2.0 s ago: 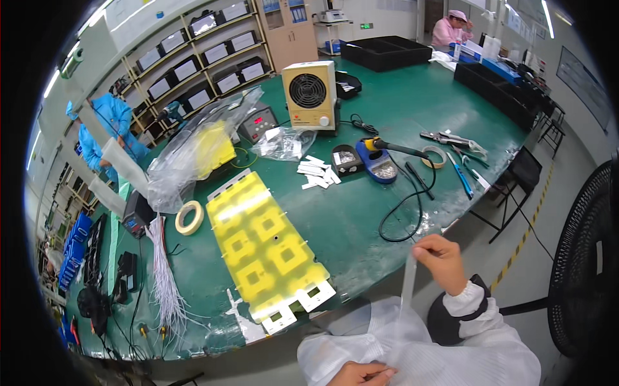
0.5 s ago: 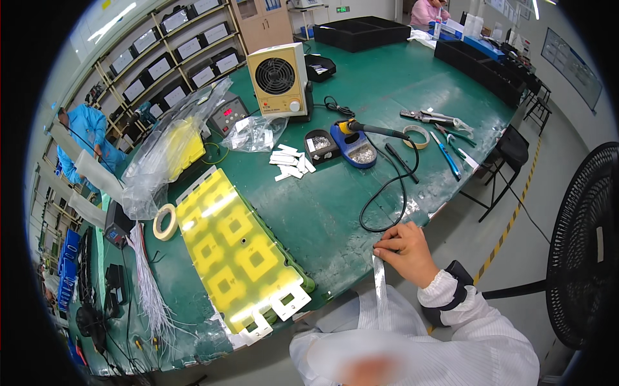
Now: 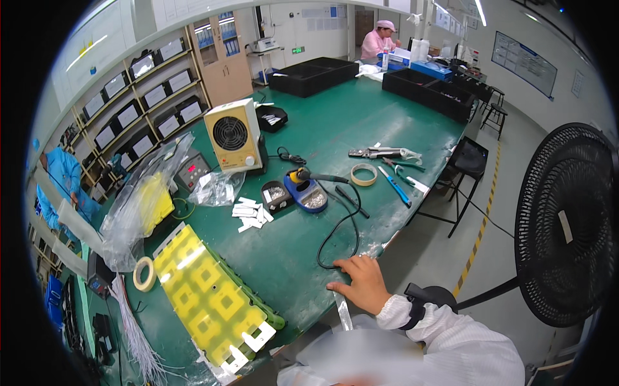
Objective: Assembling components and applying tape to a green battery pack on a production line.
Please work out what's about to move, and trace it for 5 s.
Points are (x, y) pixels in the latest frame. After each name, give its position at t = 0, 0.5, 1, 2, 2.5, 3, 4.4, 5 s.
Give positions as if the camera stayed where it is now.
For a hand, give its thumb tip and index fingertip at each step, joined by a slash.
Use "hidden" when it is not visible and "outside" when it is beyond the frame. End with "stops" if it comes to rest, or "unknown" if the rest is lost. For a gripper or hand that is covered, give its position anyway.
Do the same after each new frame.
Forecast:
blue utility knife: (396, 187) (389, 178) (390, 268) (387, 370) (379, 377) (374, 377) stops
clear tape strip: (345, 317) (343, 320) (348, 311) (349, 320) (349, 320) (349, 317) (348, 319) (352, 329)
right hand: (332, 284)/(336, 266) (397, 188)/(403, 182) (394, 275)/(387, 265) (396, 371)/(384, 370) (400, 378)/(383, 370) (393, 377)/(381, 368) (396, 381)/(385, 372) (405, 378)/(388, 371)

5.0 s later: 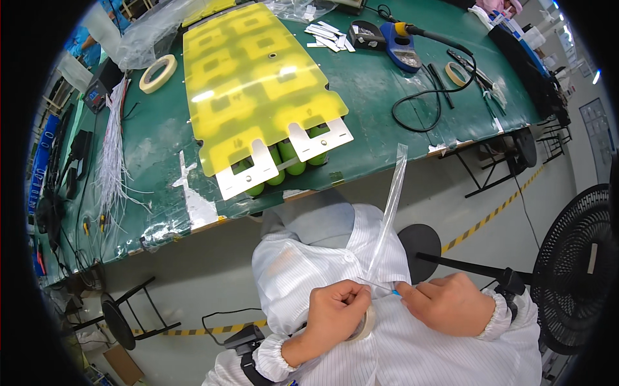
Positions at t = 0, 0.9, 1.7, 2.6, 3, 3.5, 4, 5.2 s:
clear tape roll: (364, 323) (365, 325) (364, 324) (361, 325) (365, 325) (365, 325) (368, 326) (354, 303)
blue utility knife: (398, 291) (409, 293) (407, 293) (385, 284) (383, 283) (379, 284) (394, 290) (419, 268)
clear tape strip: (389, 212) (391, 207) (391, 212) (390, 208) (391, 206) (390, 209) (395, 211) (390, 177)
left hand: (368, 291)/(368, 296) (368, 292)/(367, 299) (368, 291)/(368, 299) (367, 293)/(367, 297) (368, 292)/(370, 298) (369, 295)/(369, 301) (373, 297)/(371, 302) (362, 309)/(363, 295)
right hand: (420, 304)/(408, 286) (434, 304)/(420, 286) (435, 306)/(421, 286) (384, 293)/(381, 279) (391, 296)/(391, 282) (389, 297)/(390, 284) (399, 301)/(401, 289) (395, 283)/(392, 258)

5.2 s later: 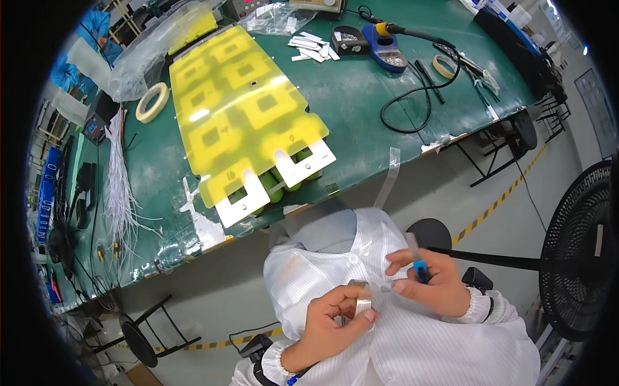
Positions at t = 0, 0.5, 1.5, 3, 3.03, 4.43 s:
clear tape roll: (361, 305) (396, 282) (414, 250) (403, 301) (404, 301) (410, 304)
blue utility knife: (420, 268) (442, 263) (421, 148) (420, 134) (419, 134) (440, 270)
clear tape strip: hidden hidden (411, 194) (409, 213) (409, 216) (409, 207)
left hand: (368, 311)/(368, 297) (408, 303)/(401, 261) (425, 236)/(418, 224) (414, 280)/(416, 276) (414, 280)/(417, 277) (412, 275)/(420, 277)
right hand: (396, 284)/(392, 260) (414, 262)/(418, 254) (410, 156)/(414, 150) (407, 149)/(417, 129) (405, 150)/(416, 130) (454, 277)/(448, 263)

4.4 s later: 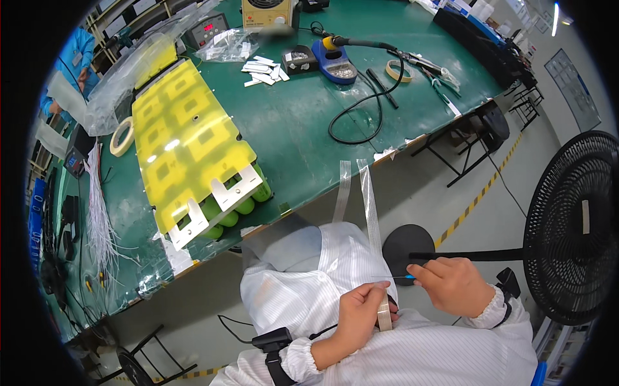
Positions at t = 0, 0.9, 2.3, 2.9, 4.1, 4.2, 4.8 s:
clear tape roll: (384, 314) (387, 310) (384, 314) (383, 317) (376, 318) (376, 319) (365, 294)
blue utility knife: (410, 277) (395, 277) (385, 277) (398, 282) (403, 245) (410, 237) (438, 158)
clear tape strip: (371, 217) (377, 211) (377, 218) (377, 220) (360, 189) stops
left hand: (382, 285)/(392, 285) (382, 285)/(392, 288) (380, 289)/(391, 292) (382, 291)/(392, 291) (382, 295)/(389, 295) (379, 295)/(387, 295) (351, 280)/(359, 278)
right hand: (426, 282)/(416, 268) (416, 288)/(410, 274) (408, 289)/(405, 278) (422, 292)/(409, 274) (419, 256)/(416, 243) (417, 247)/(415, 232) (438, 148)/(429, 144)

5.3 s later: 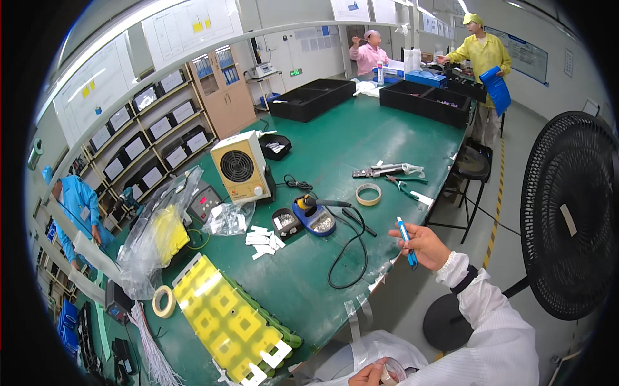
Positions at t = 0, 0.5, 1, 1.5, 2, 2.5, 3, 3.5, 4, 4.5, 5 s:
clear tape roll: (391, 372) (385, 365) (372, 352) (354, 340) (393, 244) (402, 223) stops
blue utility knife: (406, 242) (401, 231) (389, 195) stops
clear tape strip: (368, 312) (368, 312) (368, 312) (368, 312) (368, 312) (368, 312) (368, 312) (371, 305) (372, 305) (393, 340) (349, 354)
left hand: (377, 367)/(385, 363) (372, 366)/(379, 363) (373, 353)/(369, 339) (360, 351)/(352, 339) (356, 359)/(344, 345) (435, 384)/(444, 375) outside/(333, 359) (373, 351)/(368, 329) (372, 328)/(364, 300) (398, 347)/(374, 309) (335, 383)/(332, 380)
right hand: (405, 244)/(395, 226) (401, 241)/(391, 222) (380, 260)/(374, 250) (373, 352)/(361, 335) (398, 262)/(399, 257) (400, 259)/(397, 251) (379, 305)/(378, 306) (372, 302)/(375, 309) (375, 292)/(375, 299) (399, 337)/(388, 329) (356, 338)/(335, 341)

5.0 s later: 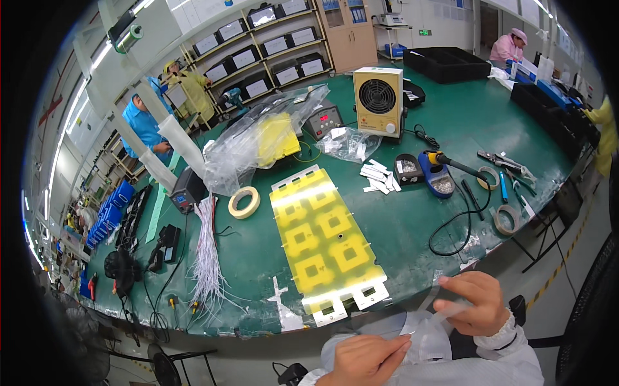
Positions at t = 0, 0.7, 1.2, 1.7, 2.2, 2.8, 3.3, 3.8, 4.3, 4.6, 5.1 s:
clear tape strip: (433, 320) (422, 333) (385, 364) (360, 365) (341, 361) (327, 351) (321, 340) (331, 323) (326, 297) (323, 275) (336, 274)
left hand: (403, 345)/(405, 341) (394, 341)/(394, 334) (372, 364)/(365, 344) (340, 354)/(339, 345) (328, 353)/(329, 345) (319, 338)/(313, 334) (306, 338)/(291, 322) (305, 334)/(292, 329) (296, 326)/(286, 319) (291, 301)/(262, 265) (298, 293)/(292, 268)
right hand: (445, 306)/(435, 301) (441, 328)/(449, 324) (423, 353)/(428, 357) (407, 358)/(411, 360) (400, 351)/(389, 360) (398, 344)/(384, 351) (406, 333)/(417, 308) (454, 293)/(467, 270) (437, 244)/(447, 237) (415, 223)/(423, 221) (413, 225)/(423, 230)

